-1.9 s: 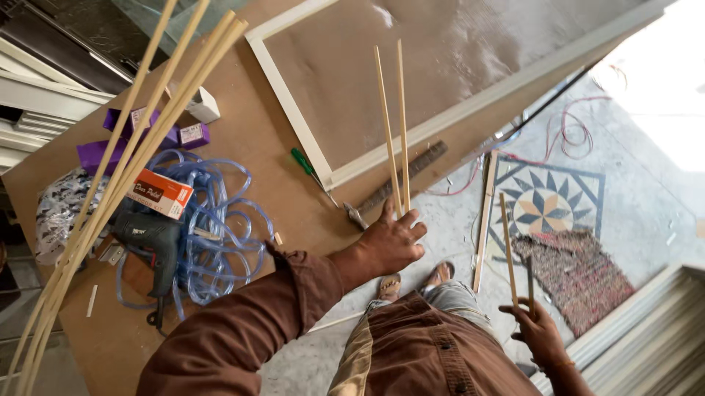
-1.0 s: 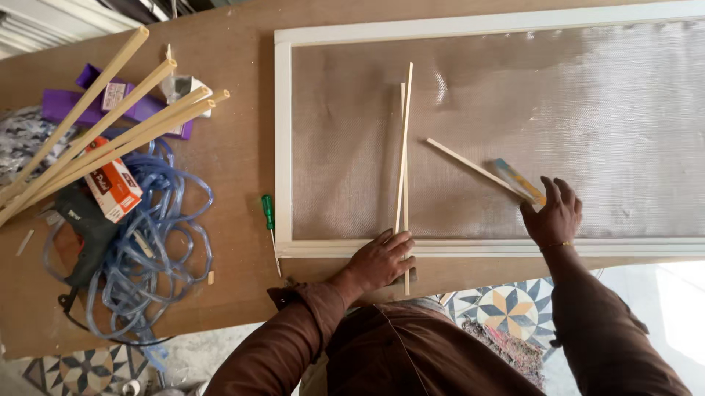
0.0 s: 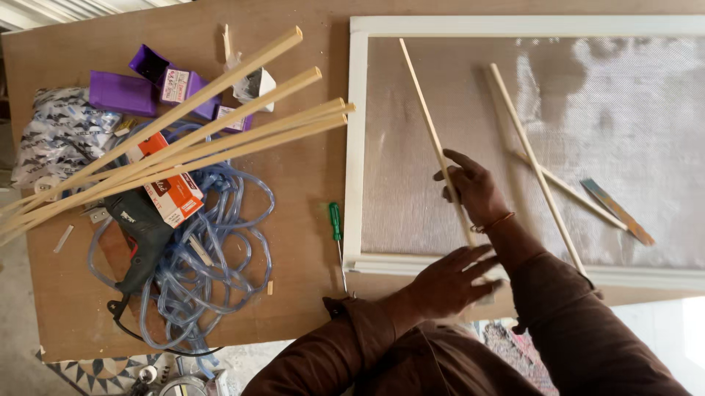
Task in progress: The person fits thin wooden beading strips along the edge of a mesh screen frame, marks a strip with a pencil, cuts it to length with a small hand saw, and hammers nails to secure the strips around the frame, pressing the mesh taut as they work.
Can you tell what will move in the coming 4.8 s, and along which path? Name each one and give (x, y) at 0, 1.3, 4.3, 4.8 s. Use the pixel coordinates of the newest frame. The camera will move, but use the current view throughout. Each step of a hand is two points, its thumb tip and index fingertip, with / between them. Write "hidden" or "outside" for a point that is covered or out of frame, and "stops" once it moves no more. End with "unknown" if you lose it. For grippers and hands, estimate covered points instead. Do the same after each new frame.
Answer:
long cream beading strip: (437, 145) (428, 52) (381, 170) (376, 168)
left hand: (483, 297)/(504, 282) (364, 64)/(354, 26) unknown
right hand: (451, 171)/(445, 152) (471, 55)/(454, 56) (379, 258)/(365, 247) (398, 293)/(385, 280)

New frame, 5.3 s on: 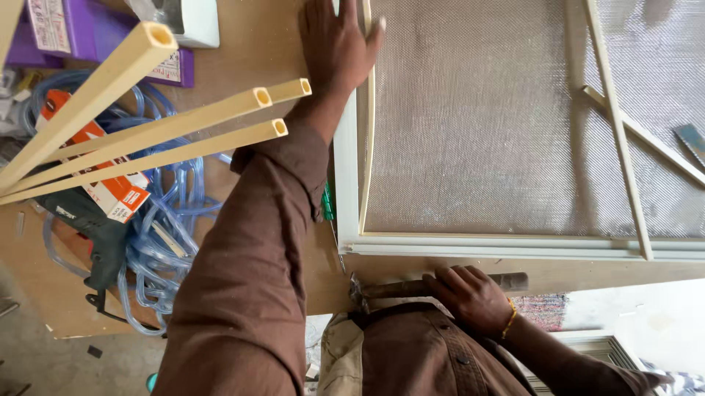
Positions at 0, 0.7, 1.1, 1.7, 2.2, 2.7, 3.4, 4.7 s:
long cream beading strip: (369, 105) (369, 74) (361, 73) (356, 87) stops
wooden-handled hammer: (435, 287) (428, 53) (386, 35) (404, 83) (423, 118) (436, 121) (433, 169) (393, 284)
white mesh screen frame: (551, 116) (551, 116) (551, 116) (551, 116) (551, 116) (551, 116) (551, 116) (573, 118)
left hand: (385, 14)/outside (378, 46)/outside (371, 37)/outside (370, 38)/outside (370, 58)/(317, 10) (369, 104)/(323, 70) (365, 100)/(318, 60) (367, 106)/(323, 82)
right hand: (442, 296)/(427, 273) (433, 52)/(442, 15) (377, 26)/outside (395, 80)/(406, 43) (421, 116)/(436, 83) (432, 121)/(454, 92) (435, 167)/(446, 135) (391, 283)/(400, 246)

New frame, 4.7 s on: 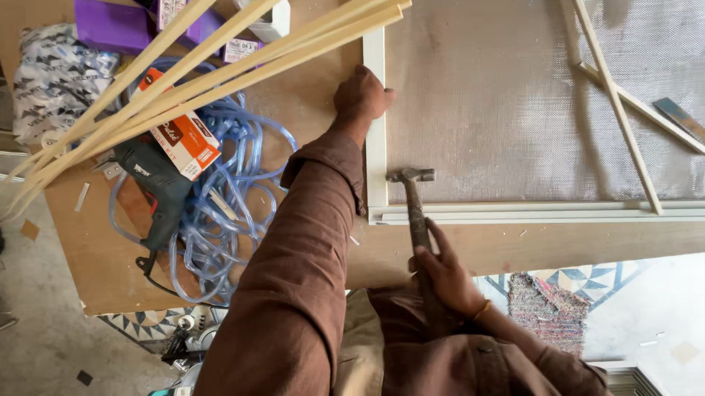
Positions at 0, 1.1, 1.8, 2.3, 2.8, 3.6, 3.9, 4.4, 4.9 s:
long cream beading strip: (616, 101) (616, 101) (604, 65) outside outside outside outside outside outside
orange and blue saw blade: (681, 120) (681, 120) (681, 120) (681, 120) (681, 120) (681, 120) (681, 120) (681, 120) (660, 109)
wooden-handled hammer: (423, 251) (491, 261) (500, 236) (644, 261) outside outside outside outside outside
white mesh screen frame: (573, 93) (672, 70) stops
left hand: (398, 92)/(360, 75) (458, 200)/(465, 195) (475, 195)/(466, 187) (631, 266)/(615, 248) outside/(696, 248) outside outside outside (667, 114)/(649, 106)
right hand: (422, 248)/(428, 218) (475, 280)/(483, 221) (622, 178)/(626, 166) outside outside outside outside outside outside

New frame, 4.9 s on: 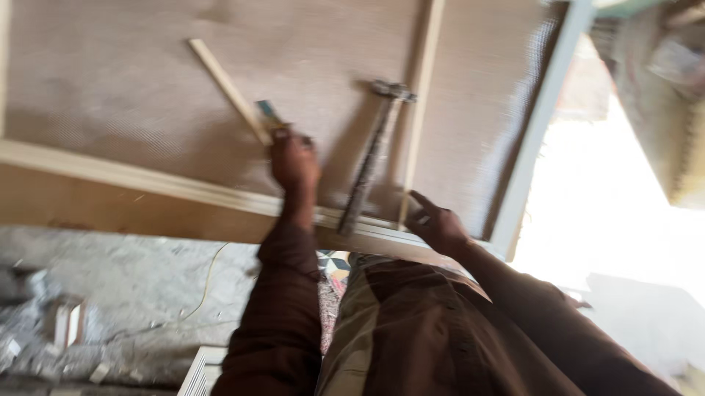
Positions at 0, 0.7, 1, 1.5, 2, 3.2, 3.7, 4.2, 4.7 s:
orange and blue saw blade: (275, 124) (311, 142) (458, 219) (522, 223) (495, 208) (454, 161) (455, 153) (452, 168) (447, 166)
left hand: (310, 136)/(293, 124) (314, 150)/(305, 143) (453, 220)/(447, 218) (516, 220)/(508, 217) (494, 232)/(491, 229) (476, 205)/(475, 252) (474, 206)/(475, 250) stops
right hand: (410, 224)/(414, 192) (479, 262)/(476, 244) (538, 243)/(525, 231) (530, 193)/(514, 184) (511, 191)/(504, 170) (481, 156)/(467, 146) (480, 154)/(475, 152) (488, 162)/(476, 161) (483, 160)/(475, 154)

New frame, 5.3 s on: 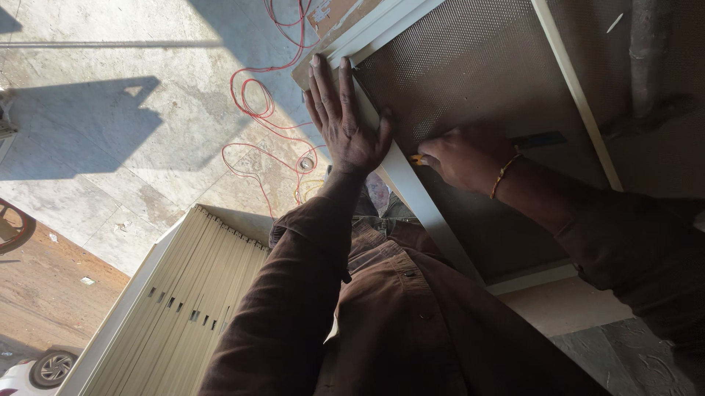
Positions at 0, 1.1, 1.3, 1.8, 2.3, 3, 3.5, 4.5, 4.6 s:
orange and blue saw blade: (487, 148) (501, 160) (504, 166) (495, 159) (508, 139) (471, 112) (468, 138) (481, 87) (473, 80)
right hand: (423, 164)/(431, 160) (441, 177)/(447, 170) (446, 181)/(453, 178) (440, 189)/(443, 184) (438, 155)/(445, 151) (404, 142)/(416, 136) (402, 141)/(409, 143) (410, 108)/(419, 101) (400, 100)/(411, 94)

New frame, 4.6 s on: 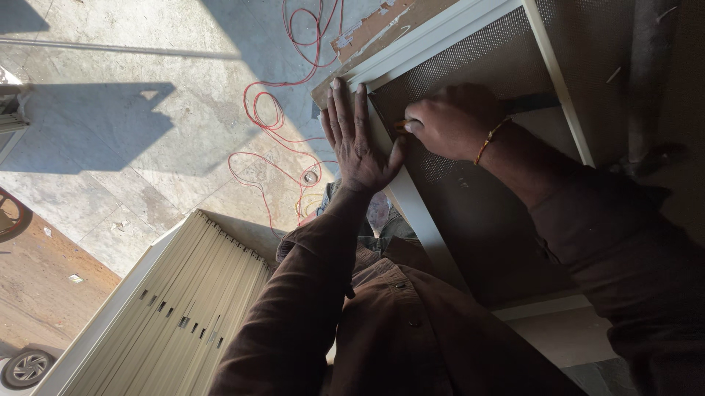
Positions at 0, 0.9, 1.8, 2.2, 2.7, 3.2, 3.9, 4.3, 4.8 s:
orange and blue saw blade: (479, 113) (465, 108) (468, 106) (479, 112) (479, 120) (470, 86) (478, 83) (459, 85) (574, 181)
left hand: (403, 137)/(357, 87) (408, 137)/(363, 89) (428, 158)/(363, 87) (428, 163)/(361, 86) (429, 167)/(361, 89) (428, 157)/(362, 89) (430, 156)/(365, 89) (432, 156)/(367, 89) (415, 144)/(359, 84)
right hand: (411, 127)/(421, 122) (400, 136)/(416, 132) (403, 138)/(410, 132) (413, 139)/(426, 135) (414, 150)/(423, 145) (399, 109)/(407, 100) (400, 103)/(413, 97) (389, 105)/(399, 102) (549, 165)/(555, 145)

